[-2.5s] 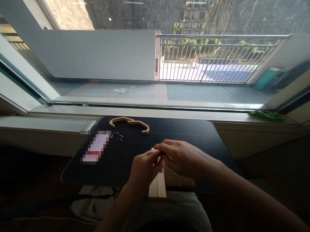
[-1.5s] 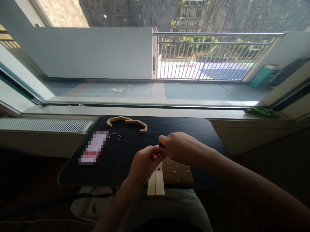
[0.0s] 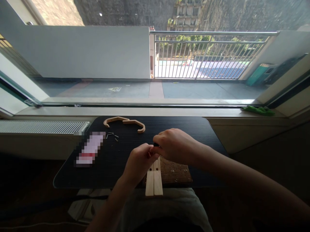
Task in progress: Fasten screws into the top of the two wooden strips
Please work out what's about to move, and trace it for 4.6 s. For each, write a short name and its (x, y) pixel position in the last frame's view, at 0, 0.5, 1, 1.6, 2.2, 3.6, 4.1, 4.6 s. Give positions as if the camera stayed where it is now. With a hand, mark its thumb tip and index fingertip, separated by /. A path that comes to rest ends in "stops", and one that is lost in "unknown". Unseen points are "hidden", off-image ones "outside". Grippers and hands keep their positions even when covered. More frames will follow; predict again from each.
left hand: (155, 152)/(153, 158) (156, 152)/(154, 159) (159, 154)/(157, 159) (159, 155)/(157, 160) (159, 155)/(159, 152) (159, 153)/(161, 155) (156, 152)/(161, 150) (155, 152)/(160, 148)
right hand: (153, 149)/(161, 149) (160, 149)/(155, 150) (165, 149)/(163, 154) (163, 148)/(165, 153) (160, 146)/(165, 148) (162, 146)/(161, 153) (161, 146)/(165, 152) (159, 146)/(165, 150)

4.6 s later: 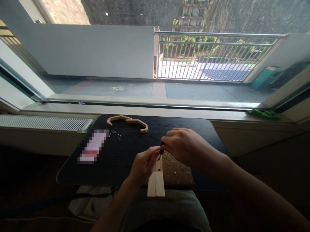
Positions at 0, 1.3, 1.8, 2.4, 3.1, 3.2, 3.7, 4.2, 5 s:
left hand: (158, 152)/(162, 149) (159, 152)/(160, 155) (158, 153)/(161, 149) (161, 156)/(161, 152) (160, 152)/(161, 151) (161, 152)/(161, 152) (161, 153)/(162, 152) (161, 152)/(162, 155) (162, 154)/(160, 151)
right hand: (162, 147)/(169, 151) (162, 147)/(158, 149) (160, 148)/(165, 152) (159, 148)/(166, 151) (160, 144)/(155, 139) (163, 144)/(152, 138) (165, 146)/(153, 145) stops

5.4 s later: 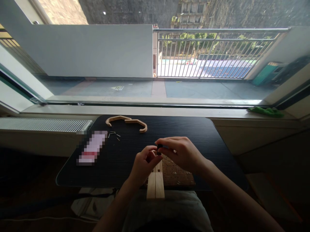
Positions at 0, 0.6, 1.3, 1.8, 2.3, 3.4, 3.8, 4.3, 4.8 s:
left hand: (161, 156)/(158, 151) (163, 154)/(159, 153) (162, 155)/(161, 154) (161, 155)/(161, 157) (160, 154)/(160, 151) (162, 153)/(159, 154) (159, 153)/(158, 154) (159, 155)/(160, 151) (159, 154)/(161, 152)
right hand: (159, 149)/(155, 148) (158, 150)/(156, 148) (165, 150)/(151, 147) (162, 150)/(152, 147) (160, 150)/(154, 146) (159, 150)/(158, 145) (162, 150)/(154, 142) (164, 149)/(152, 145) (163, 147)/(153, 145)

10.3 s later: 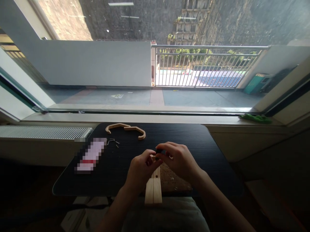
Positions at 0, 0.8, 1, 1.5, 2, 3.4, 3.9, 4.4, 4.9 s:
left hand: (161, 159)/(157, 157) (160, 159)/(154, 164) (160, 159)/(153, 165) (159, 160)/(153, 166) (159, 158)/(155, 165) (158, 159)/(157, 158) (158, 158)/(157, 159) (159, 158)/(158, 160) (159, 159)/(157, 157)
right hand: (158, 154)/(155, 151) (161, 152)/(151, 149) (161, 152)/(150, 148) (159, 154)/(149, 152) (159, 152)/(150, 151) (158, 154)/(154, 150) (158, 155)/(155, 151) (158, 156)/(157, 152) (156, 157)/(157, 152)

